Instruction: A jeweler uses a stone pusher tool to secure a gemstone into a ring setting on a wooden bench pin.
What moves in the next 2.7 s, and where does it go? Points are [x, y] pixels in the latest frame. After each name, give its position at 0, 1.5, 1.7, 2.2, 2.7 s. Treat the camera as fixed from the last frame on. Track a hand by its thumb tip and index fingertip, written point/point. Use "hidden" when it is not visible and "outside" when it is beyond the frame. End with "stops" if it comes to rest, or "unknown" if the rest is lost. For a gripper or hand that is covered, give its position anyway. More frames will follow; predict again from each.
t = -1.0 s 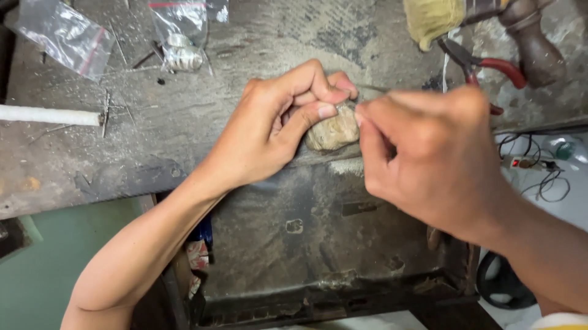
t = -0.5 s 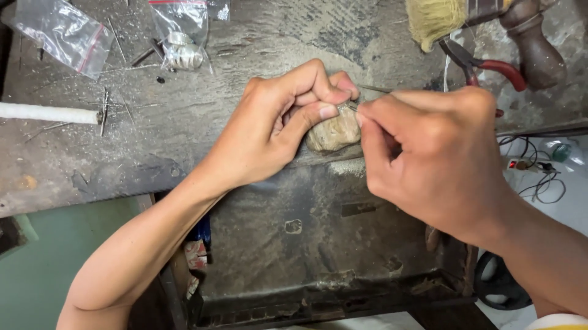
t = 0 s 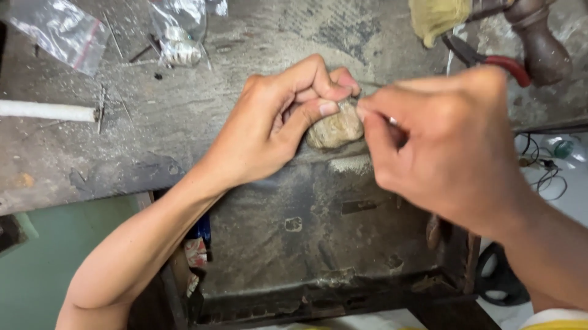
silver ring: [352, 101] [345, 91] stops
left hand: [337, 100]/[325, 108] [334, 88]/[346, 87] [335, 87]/[349, 85] [340, 95]/[347, 92] [340, 94]/[343, 94]
right hand: [371, 100]/[381, 141] [371, 107]/[359, 94] [371, 106]/[359, 96] stops

